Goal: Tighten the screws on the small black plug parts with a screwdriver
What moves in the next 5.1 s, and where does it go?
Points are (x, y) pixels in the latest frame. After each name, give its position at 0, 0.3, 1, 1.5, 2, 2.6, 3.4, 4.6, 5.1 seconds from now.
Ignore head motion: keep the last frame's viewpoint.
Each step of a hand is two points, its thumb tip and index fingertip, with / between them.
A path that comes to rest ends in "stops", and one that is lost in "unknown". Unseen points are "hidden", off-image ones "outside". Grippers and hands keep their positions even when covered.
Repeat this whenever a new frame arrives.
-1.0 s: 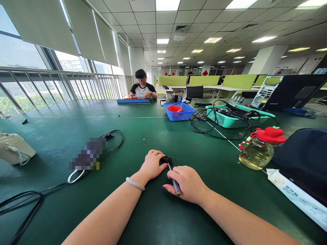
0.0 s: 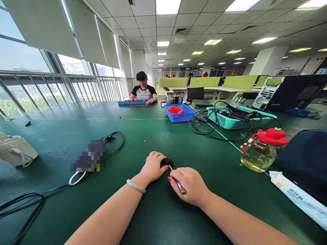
screwdriver with clear handle: (178, 182) (178, 183) (177, 183) (178, 182) (182, 175) (190, 162) (187, 170) (181, 182) (176, 186)
right hand: (171, 177)/(174, 182) (172, 177)/(174, 183) (171, 178)/(174, 182) (173, 176)/(174, 182) (177, 170)/(177, 176) (184, 156)/(187, 162) (182, 163)/(183, 172) (175, 176)/(176, 181) (171, 181)/(172, 185)

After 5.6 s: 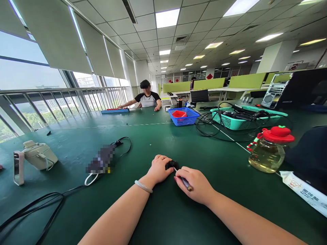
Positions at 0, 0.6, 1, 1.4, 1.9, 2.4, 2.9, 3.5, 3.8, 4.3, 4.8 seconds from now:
screwdriver with clear handle: (184, 181) (189, 170) (184, 177) (186, 175) (183, 181) (180, 187) (181, 185) (181, 184) (182, 183) (182, 183) (184, 179)
right hand: (177, 177)/(178, 182) (182, 164)/(183, 172) (177, 176)/(178, 180) (180, 172)/(181, 178) (178, 175)/(179, 181) (175, 183)/(177, 186) (175, 179)/(178, 184) (176, 178)/(178, 183) (177, 177)/(179, 182) (176, 178)/(179, 182) (178, 174)/(180, 179)

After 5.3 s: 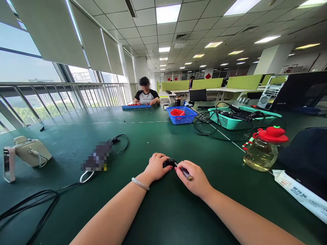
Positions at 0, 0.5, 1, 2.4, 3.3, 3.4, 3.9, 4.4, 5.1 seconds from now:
screwdriver with clear handle: (184, 172) (189, 164) (192, 162) (188, 157) (188, 158) (187, 158) (190, 165) (188, 162) (184, 162)
small black plug insert with metal contacts: hidden hidden hidden (177, 169) (177, 169) (177, 169) (176, 182) stops
left hand: (171, 167)/(170, 160) (172, 167)/(171, 160) (172, 168)/(171, 160) (174, 171)/(175, 164) stops
right hand: (177, 168)/(179, 173) (180, 159)/(185, 166) (183, 156)/(187, 164) (189, 153)/(194, 147) (190, 151)/(192, 151) (190, 151)/(192, 151) (192, 151)/(192, 151) (187, 160)/(186, 152) (182, 164)/(178, 157)

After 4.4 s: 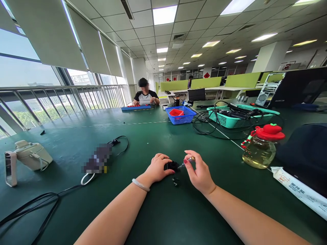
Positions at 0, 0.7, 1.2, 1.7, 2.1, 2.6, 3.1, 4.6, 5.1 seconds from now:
screwdriver with clear handle: (187, 162) (183, 162) (180, 170) (178, 167) (184, 162) (191, 156) (199, 157) (202, 164) (202, 164)
black plug housing: (172, 166) (171, 165) (170, 166) (170, 165) (171, 165) (170, 161) (172, 164) (83, 197) (85, 199)
left hand: (174, 173)/(173, 163) (174, 172)/(172, 162) (174, 173)/(172, 163) (174, 172)/(173, 163) (174, 172)/(172, 164) (171, 162)/(171, 154) (161, 161)/(161, 160) (83, 201)/(85, 186) (72, 193)/(77, 185)
right hand: (187, 160)/(185, 152) (181, 164)/(177, 157) (180, 171)/(173, 165) (179, 168)/(173, 162) (185, 164)/(181, 161) (194, 153)/(195, 149) (203, 146)/(205, 148) (200, 149)/(201, 148) (200, 150)/(201, 148)

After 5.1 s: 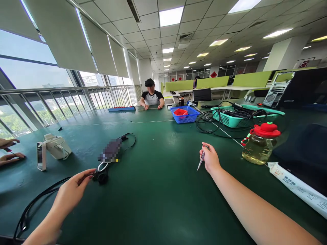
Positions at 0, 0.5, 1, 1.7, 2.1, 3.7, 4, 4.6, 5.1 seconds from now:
screwdriver with clear handle: (202, 159) (202, 159) (202, 160) (202, 160) (202, 160) hidden (228, 191) (207, 177) (207, 176)
left hand: (92, 175)/(95, 171) (100, 169)/(101, 167) (102, 172)/(104, 170) (100, 174)/(105, 171) (98, 178)/(106, 173) (91, 176)/(93, 179) (93, 176)/(94, 175) (95, 184)/(105, 173) (97, 186)/(106, 176)

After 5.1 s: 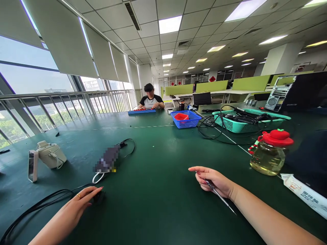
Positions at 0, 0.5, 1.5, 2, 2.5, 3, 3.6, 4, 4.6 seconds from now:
screwdriver with clear handle: (215, 191) (214, 190) (215, 192) (216, 192) (215, 192) (215, 192) (215, 193) (204, 187) (198, 175)
black plug housing: (99, 197) (100, 196) (101, 194) (102, 194) (100, 194) (101, 195) (102, 195) (120, 185) (178, 167)
right hand: (196, 174)/(188, 171) (197, 175)/(188, 171) (196, 175)/(188, 172) (196, 176)/(189, 172) (196, 175)/(189, 172) (196, 175)/(189, 172) (196, 175)/(189, 172) (195, 172)/(188, 166) (198, 165)/(196, 161)

